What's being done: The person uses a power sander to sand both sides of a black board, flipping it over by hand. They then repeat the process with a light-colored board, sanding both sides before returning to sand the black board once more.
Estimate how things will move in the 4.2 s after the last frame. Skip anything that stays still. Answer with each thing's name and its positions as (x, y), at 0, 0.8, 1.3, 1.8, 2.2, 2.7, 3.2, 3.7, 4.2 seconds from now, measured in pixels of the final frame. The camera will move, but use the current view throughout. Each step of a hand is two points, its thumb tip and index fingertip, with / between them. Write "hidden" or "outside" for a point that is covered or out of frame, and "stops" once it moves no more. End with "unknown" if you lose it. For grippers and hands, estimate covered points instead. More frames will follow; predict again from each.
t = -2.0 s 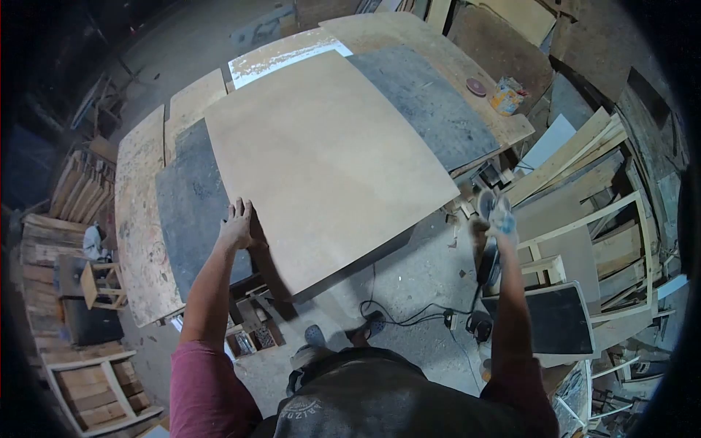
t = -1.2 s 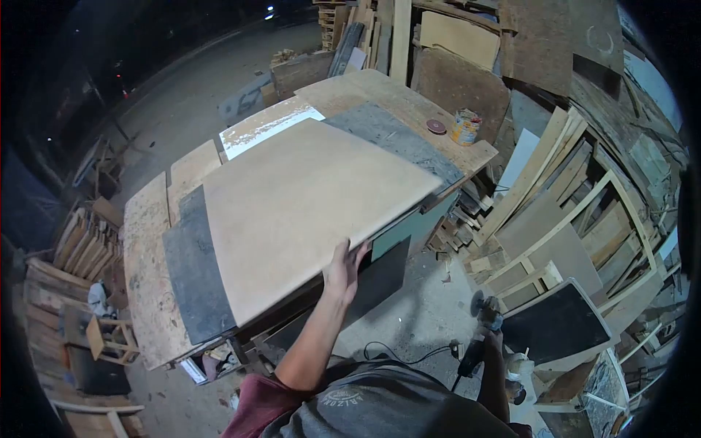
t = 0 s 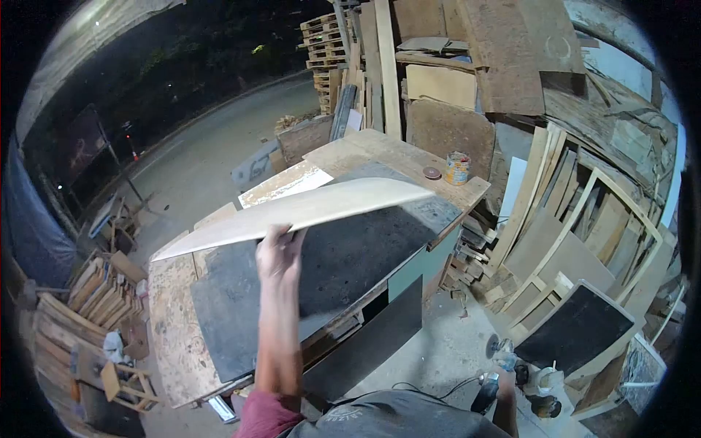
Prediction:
rectangular board, tan on one side and black on the other: (298, 209) (322, 271) (328, 269) (339, 259) (338, 261) (336, 264) (319, 278) (313, 278) (307, 279)
blue corded power sander with round disc: (502, 367) (448, 390) (387, 343) (434, 279) (463, 243) (434, 270) (373, 331) (317, 374) (310, 380)
left hand: (287, 224)/(283, 213) (251, 302)/(252, 303) (298, 326)/(269, 302) (300, 330)/(270, 303) unknown
right hand: (478, 329)/(475, 327) (445, 393)/(440, 390) (384, 361)/(399, 340) (433, 294)/(444, 277) (458, 255)/(467, 244) (434, 284)/(446, 268) (371, 346)/(383, 327) (323, 387)/(330, 369) (317, 393)/(319, 374)

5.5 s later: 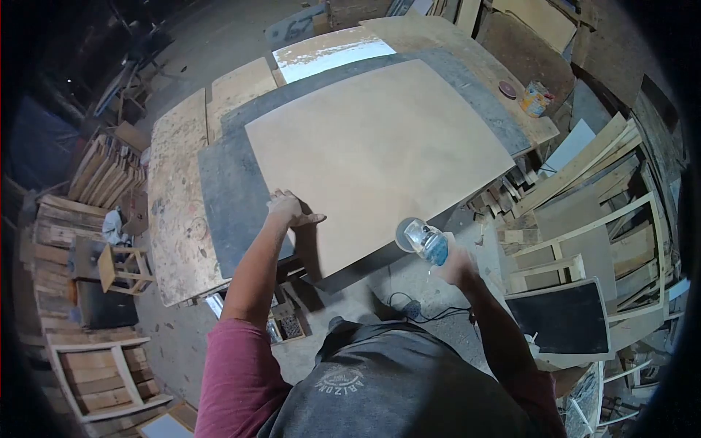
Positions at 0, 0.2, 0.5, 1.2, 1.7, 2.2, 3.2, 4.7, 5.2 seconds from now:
rectangular board, tan on one side and black on the other: (370, 160) (376, 156) (381, 153) (388, 150) (388, 149) (387, 147) (373, 159) (368, 161) (379, 155)
blue corded power sander with round disc: (432, 246) (452, 234) (477, 215) (517, 191) (531, 177) (531, 177) (454, 225) (426, 248) (486, 215)
left hand: (322, 223)/(284, 194) (324, 223)/(284, 190) (323, 223)/(283, 189) (324, 225)/(283, 188) (322, 225)/(283, 188) (322, 226)/(283, 188) (304, 238)/(288, 191) (308, 225)/(289, 192) (316, 233)/(288, 189)
right hand: (437, 265)/(443, 241) (456, 252)/(462, 229) (481, 233)/(487, 212) (516, 204)/(521, 190) (528, 193)/(532, 180) (527, 191)/(531, 179) (451, 247)/(462, 225) (431, 266)/(436, 242) (486, 232)/(494, 211)

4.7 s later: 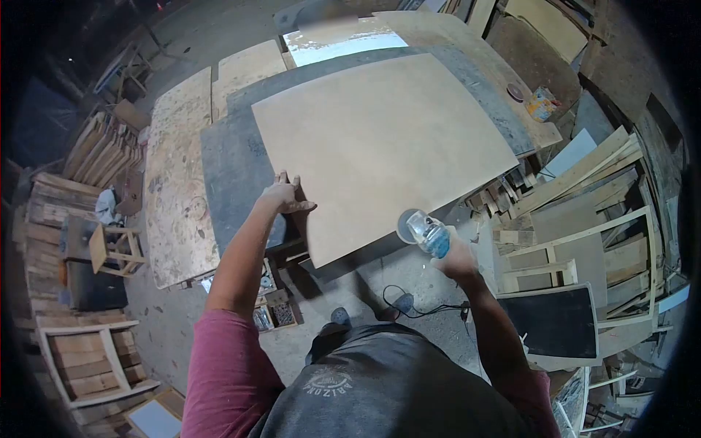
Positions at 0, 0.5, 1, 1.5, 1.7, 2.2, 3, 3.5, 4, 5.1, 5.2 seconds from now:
rectangular board, tan on one side and black on the other: (379, 149) (389, 144) (393, 137) (396, 138) (401, 139) (407, 138) (405, 141) (459, 80) (398, 28) (434, 154) (439, 154)
blue corded power sander with round disc: (434, 239) (491, 211) (529, 208) (515, 260) (524, 269) (527, 279) (519, 273) (522, 277) (523, 280) (509, 269) (506, 266)
left hand: (314, 209)/(295, 175) (322, 218)/(295, 171) (339, 211)/(305, 176) (416, 216)/(425, 189) (426, 211)/(434, 186) (433, 225)/(432, 196) (384, 232)/(391, 204) (413, 111)/(401, 108) outside (404, 217)/(387, 181) (424, 248)/(417, 203)
right hand: (437, 257)/(443, 233) (491, 228)/(498, 208) (521, 216)/(522, 209) (511, 251)/(512, 247) (519, 263)/(521, 258) (520, 283)/(525, 276) (514, 286)/(512, 279) (518, 280)/(518, 276) (518, 285)/(518, 281) (510, 266)/(504, 265) (508, 262)/(501, 261)

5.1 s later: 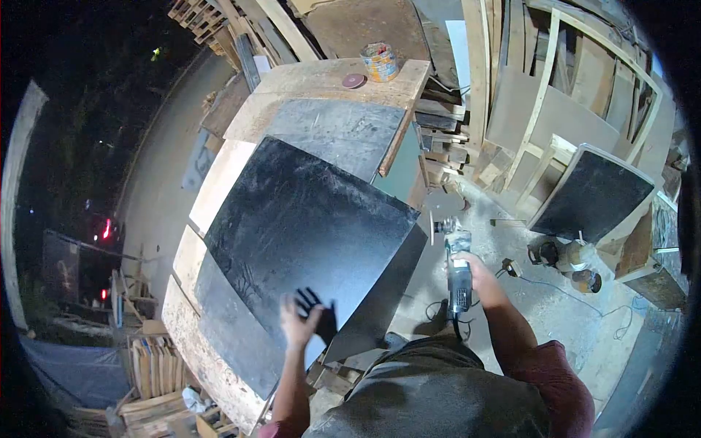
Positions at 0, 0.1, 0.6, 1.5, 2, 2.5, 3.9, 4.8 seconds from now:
rectangular board, tan on one side and black on the other: (305, 243) (306, 241) (306, 240) (306, 243) (305, 243) (305, 244) (217, 249) (294, 239)
blue corded power sander with round disc: (458, 258) (455, 256) (448, 253) (451, 248) (450, 247) (451, 246) (488, 288) (456, 276)
left hand: (319, 311)/(291, 295) (353, 319)/(322, 291) (344, 319)/(333, 289) (341, 318)/(334, 289) (341, 322)/(334, 290) (342, 320)/(334, 289) (184, 336)/(178, 319) (217, 305)/(216, 301)
right hand: (456, 256)/(451, 258) (452, 254)/(447, 256) (445, 250)/(440, 253) (447, 246)/(443, 248) (446, 244)/(442, 247) (445, 244)/(444, 246) (486, 283)/(480, 283) (453, 272)/(446, 275)

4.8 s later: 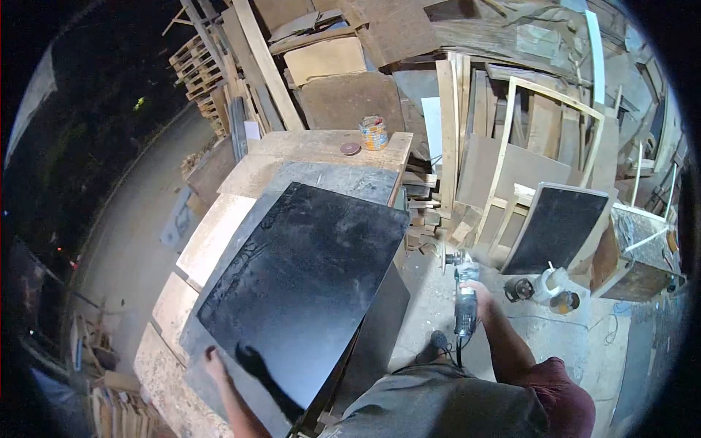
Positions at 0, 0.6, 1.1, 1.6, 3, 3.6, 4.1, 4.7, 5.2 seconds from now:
rectangular board, tan on one side and black on the other: (302, 285) (311, 265) (319, 258) (325, 251) (289, 264) (307, 256) (314, 248) (314, 250) (298, 257)
blue corded power sander with round disc: (467, 287) (443, 234) (441, 232) (447, 237) (477, 302) (448, 255) (434, 242) (437, 244) (458, 231)
left hand: (217, 350)/(216, 345) (364, 320)/(336, 295) (363, 322)/(338, 293) (385, 306)/(380, 303) (214, 297)/(215, 292) (354, 310)/(324, 291) (360, 310)/(343, 285) (387, 303)/(377, 289) (339, 284)/(344, 282)
right hand: (464, 284)/(458, 289) (439, 232)/(436, 237) (439, 233)/(436, 238) (444, 235)/(442, 240) (477, 298)/(471, 304) (446, 252)/(443, 258) (429, 242)/(427, 246) (434, 241)/(433, 247) (457, 227)/(453, 232)

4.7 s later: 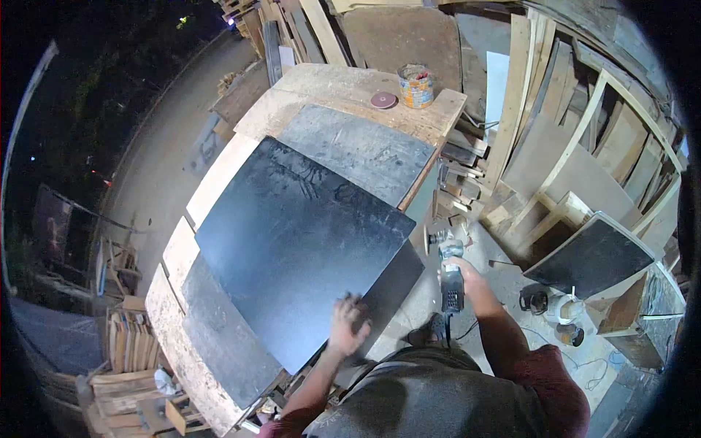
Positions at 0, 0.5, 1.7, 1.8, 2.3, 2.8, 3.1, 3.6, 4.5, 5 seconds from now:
rectangular board, tan on one side and black on the other: (300, 245) (282, 250) (288, 257) (297, 249) (296, 250) (300, 252) (301, 252) (300, 253) stops
blue corded power sander with round disc: (451, 264) (477, 268) (451, 344) (451, 339) (457, 285) (466, 257) (456, 246) (451, 244) (461, 250) (432, 157)
left hand: (366, 323)/(361, 305) (310, 305)/(318, 301) (207, 326)/(211, 319) (213, 326)/(216, 323) (349, 302)/(330, 274) (347, 310)/(335, 285) (345, 310)/(331, 285) unknown
right hand: (449, 260)/(445, 264) (477, 264)/(471, 266) (451, 338)/(440, 341) (452, 336)/(441, 339) (458, 286)/(452, 285) (462, 254)/(457, 258) (451, 243)/(447, 245) (448, 241)/(443, 245) (465, 236)/(457, 239) (437, 148)/(420, 152)

